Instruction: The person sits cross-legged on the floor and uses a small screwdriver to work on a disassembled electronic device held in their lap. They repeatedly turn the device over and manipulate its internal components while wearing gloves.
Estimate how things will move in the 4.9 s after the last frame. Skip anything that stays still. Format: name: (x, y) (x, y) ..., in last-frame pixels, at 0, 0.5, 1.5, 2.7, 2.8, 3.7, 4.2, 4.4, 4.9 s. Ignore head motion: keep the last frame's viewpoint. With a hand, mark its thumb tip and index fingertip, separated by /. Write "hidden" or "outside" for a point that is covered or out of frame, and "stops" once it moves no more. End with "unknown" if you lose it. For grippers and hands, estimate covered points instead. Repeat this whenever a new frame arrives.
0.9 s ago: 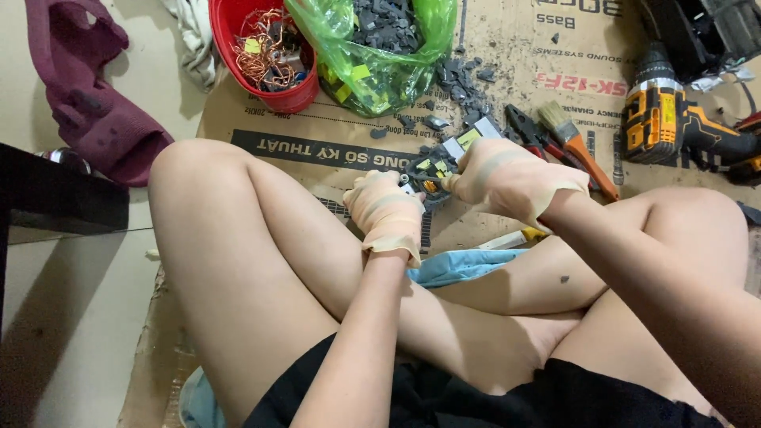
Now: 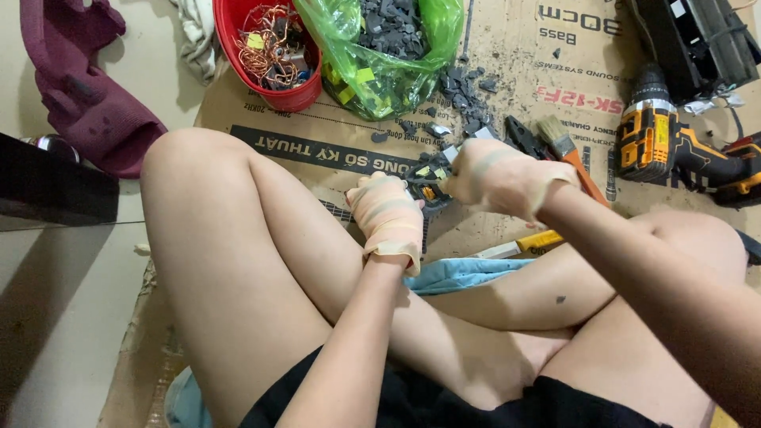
disassembled gray and black electronic device: (438, 174) (445, 175) (452, 172) (457, 164) (457, 164) (469, 170) (462, 168) stops
small yellow-handled screwdriver: hidden hidden (435, 194) (439, 190) (444, 191) (498, 194) (483, 205) (475, 202) (452, 196)
left hand: (427, 201)/(399, 196) (428, 206)/(400, 198) (425, 207)/(392, 195) (407, 186)/(389, 188) (402, 182)/(382, 189) (431, 168)/(416, 161) (423, 157)/(412, 154) (426, 160)/(414, 161) (437, 207)/(401, 184)
right hand: (454, 181)/(460, 194) (460, 184)/(463, 185) (439, 197)/(448, 205) (432, 186)/(454, 199) (439, 182)/(458, 194) (488, 188)/(493, 212) (475, 203)/(474, 221) (476, 200)/(470, 216) (460, 200)/(461, 194)

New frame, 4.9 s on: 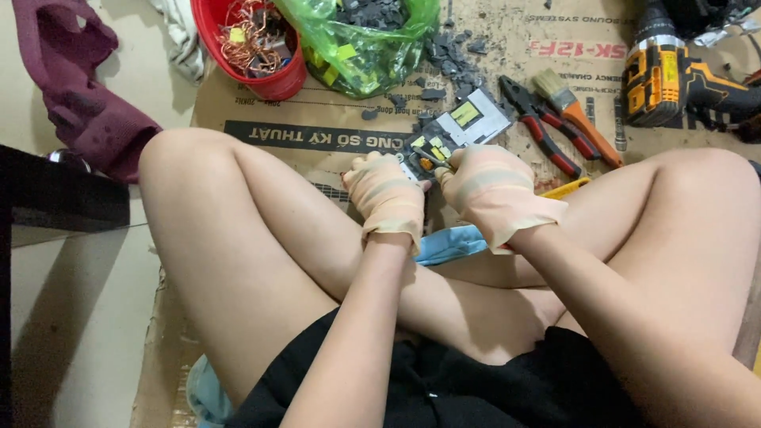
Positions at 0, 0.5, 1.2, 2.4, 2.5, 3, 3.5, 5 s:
disassembled gray and black electronic device: (448, 140) (452, 134) (468, 131) (465, 135) (464, 136) (458, 140) (451, 133) (443, 146)
small yellow-handled screwdriver: (439, 170) (469, 160) (481, 147) (473, 163) (472, 165) (495, 146) (479, 159) (501, 139)
left hand: (427, 183)/(391, 167) (431, 173)/(398, 157) (456, 183)/(436, 134) (464, 180)/(445, 141) (464, 181)/(445, 140) (453, 173)/(399, 121) (443, 172)/(405, 104) (429, 194)/(381, 153)
right hand: (445, 172)/(449, 167) (485, 147)/(477, 159) (491, 146)/(483, 168) (465, 179)/(471, 166) (468, 181)/(470, 168) (489, 154)/(497, 155) (477, 169)/(486, 170) (535, 120)/(542, 122)

